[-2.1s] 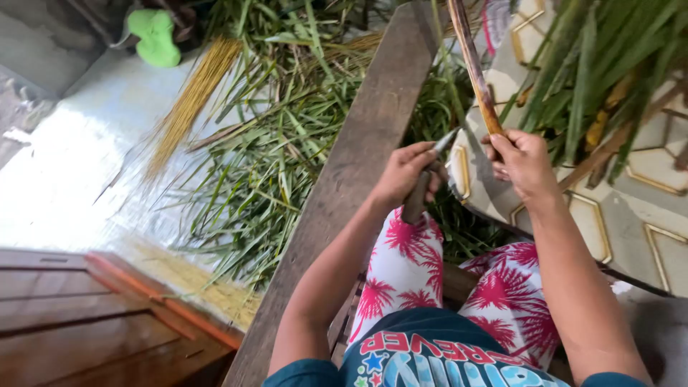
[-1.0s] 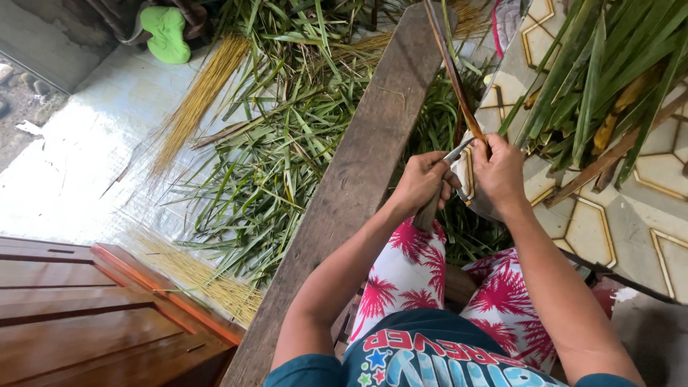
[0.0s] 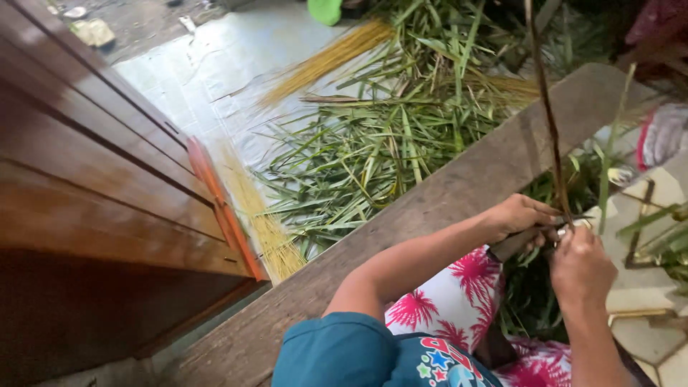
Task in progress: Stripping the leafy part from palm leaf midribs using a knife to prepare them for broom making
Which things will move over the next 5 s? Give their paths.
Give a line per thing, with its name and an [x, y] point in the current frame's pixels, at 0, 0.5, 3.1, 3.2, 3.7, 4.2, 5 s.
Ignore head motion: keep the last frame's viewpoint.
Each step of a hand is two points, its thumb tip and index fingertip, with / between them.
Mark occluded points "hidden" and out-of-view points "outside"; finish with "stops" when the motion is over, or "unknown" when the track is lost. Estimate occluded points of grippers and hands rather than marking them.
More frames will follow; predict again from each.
wooden-handled knife: [534, 233] [521, 231] [402, 107] [427, 120] [510, 205] [500, 191] [507, 178]
brown palm leaf midrib: [546, 108] [516, 109] [571, 224] [557, 200] [532, 176] [521, 182] [570, 174]
left hand: [557, 222]/[567, 218] [540, 223]/[547, 221] [406, 89]/[411, 91] [440, 103]/[444, 105] [545, 196]/[529, 206] [527, 191]/[517, 193] [526, 170]/[525, 176]
right hand: [569, 233]/[575, 241] [550, 244]/[554, 248] outside [670, 344]/[672, 326] [549, 234]/[558, 223] [526, 203]/[523, 208] [666, 163]/[664, 151]

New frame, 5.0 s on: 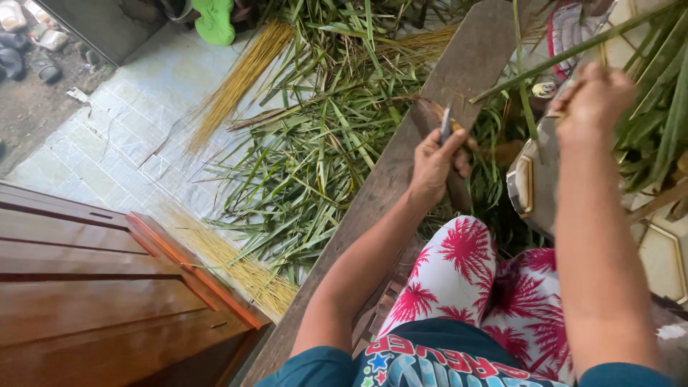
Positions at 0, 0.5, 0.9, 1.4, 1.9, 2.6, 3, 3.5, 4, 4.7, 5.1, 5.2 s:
wooden-handled knife: [448, 145] [389, 134] [432, 128] [475, 159] [495, 175] [491, 163] [495, 170] [498, 170] [503, 176] [507, 176] stops
brown palm leaf midrib: [505, 120] [527, 96] [520, 167] [525, 137] [502, 145] [525, 135] [530, 143] [528, 140] [539, 142] stops
left hand: [463, 132]/[464, 137] [379, 107]/[392, 107] [436, 91]/[436, 97] [490, 135]/[494, 139] [510, 148]/[518, 161] [507, 142]/[510, 136] [513, 147]/[517, 139] [515, 148]/[520, 138] [524, 151]/[530, 142] [527, 152]/[529, 140] stops
right hand: [589, 80]/[583, 70] [565, 164]/[555, 166] [611, 233]/[600, 234] [594, 168]/[584, 163] [537, 156]/[536, 151] [556, 145]/[557, 140] [558, 149]/[560, 146] [555, 153]/[555, 149] [557, 150]/[556, 145] [550, 151]/[552, 148] stops

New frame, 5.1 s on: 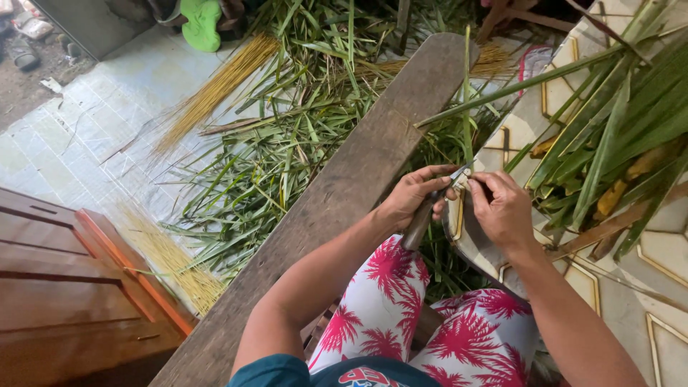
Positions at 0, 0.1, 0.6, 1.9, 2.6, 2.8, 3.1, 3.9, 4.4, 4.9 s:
wooden-handled knife: [433, 201] [433, 200] [431, 201] [388, 165] [324, 136] [402, 169] [443, 192] [439, 193] [431, 191] [436, 197]
brown palm leaf midrib: [464, 175] [463, 175] [461, 177] [447, 179] [466, 166] [475, 161] [472, 165] [466, 168] stops
left hand: [450, 179]/[455, 168] [450, 180]/[456, 169] [451, 180]/[457, 170] [388, 139]/[390, 129] [322, 110]/[325, 102] [412, 141]/[417, 140] [460, 173]/[469, 162] [456, 173]/[462, 162] [442, 164]/[448, 156] [455, 177]/[460, 166]
right hand: [469, 181]/[470, 178] [468, 181]/[469, 178] [467, 180]/[468, 176] [460, 188]/[457, 187] [480, 181]/[480, 178] [488, 174]/[491, 168] [480, 173]/[484, 165] [476, 173]/[478, 173] stops

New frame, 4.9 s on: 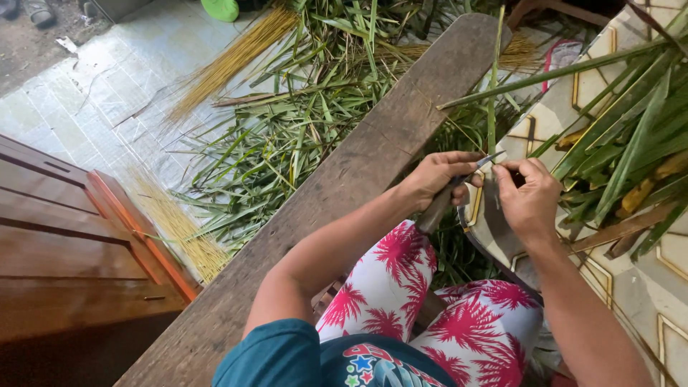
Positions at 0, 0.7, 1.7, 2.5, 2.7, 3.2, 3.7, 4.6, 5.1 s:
wooden-handled knife: [454, 185] [435, 163] [354, 111] [445, 179] [420, 154] [445, 179] [432, 163] [402, 136] [380, 127]
brown palm leaf midrib: [489, 160] [482, 160] [477, 163] [487, 156] [485, 155] [485, 148] [475, 149] [459, 136] [464, 141]
left hand: [476, 165]/[482, 155] [455, 140]/[460, 130] [355, 83]/[357, 72] [469, 157]/[477, 146] [436, 127]/[441, 113] [470, 155]/[477, 142] [455, 143]/[461, 131] [420, 111]/[424, 101] [390, 99]/[392, 97]
right hand: [496, 166]/[501, 167] [488, 168]/[493, 168] [487, 171]/[491, 171] [492, 167]/[497, 163] [493, 167]/[497, 163] [498, 166]/[501, 162] [494, 167]/[496, 165] [486, 170]/[487, 168] [491, 170]/[491, 168]

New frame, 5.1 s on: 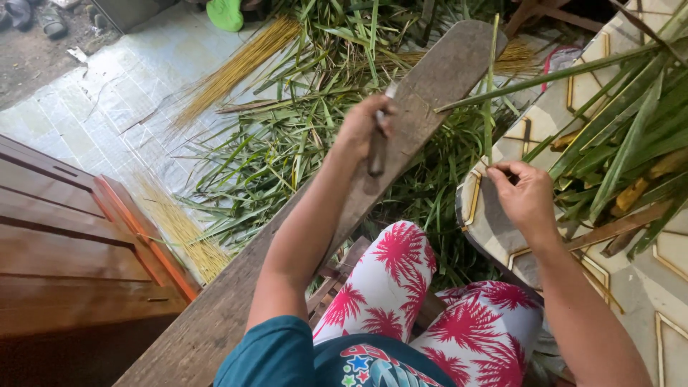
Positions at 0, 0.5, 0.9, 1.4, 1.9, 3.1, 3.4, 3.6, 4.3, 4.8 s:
wooden-handled knife: [381, 129] [449, 187] [438, 175] [414, 150] [375, 123] [427, 154] [382, 119] [389, 126] [438, 164] [376, 111]
brown palm leaf midrib: [462, 142] [471, 139] [462, 133] [444, 128] [441, 139] [452, 121] [452, 133] [452, 125] [453, 115] [452, 124]
left hand: [390, 102]/[392, 99] [472, 167]/[479, 156] [458, 151]/[464, 141] [428, 125]/[432, 115] [379, 96]/[381, 89] [442, 132]/[450, 128] [383, 89]/[386, 80] [398, 96]/[401, 98] [459, 143]/[468, 133] [372, 83]/[371, 72]

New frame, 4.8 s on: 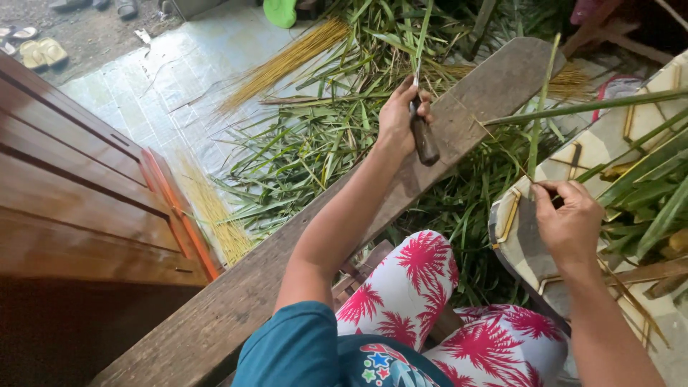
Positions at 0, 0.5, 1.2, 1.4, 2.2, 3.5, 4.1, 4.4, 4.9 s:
wooden-handled knife: [418, 118] [482, 201] [459, 164] [456, 165] [488, 209] [474, 198] [455, 170] [428, 137] [476, 182]
brown palm leaf midrib: [495, 140] [508, 136] [499, 141] [496, 140] [496, 114] [490, 114] [486, 121] [480, 141] [514, 116]
left hand: [418, 90]/[418, 79] [512, 184]/[522, 174] [479, 141]/[485, 132] [476, 141]/[482, 131] [519, 190]/[528, 181] [502, 172]/[511, 166] [476, 142]/[483, 133] [440, 105]/[444, 95] [500, 155]/[506, 151]
right hand: [537, 185]/[539, 185] [534, 181]/[537, 179] [531, 190]/[530, 187] [529, 193]/[530, 189] [535, 188]/[539, 186] [534, 188]/[537, 184] [525, 189]/[527, 187] [521, 194]/[525, 192] [539, 189]/[545, 185]

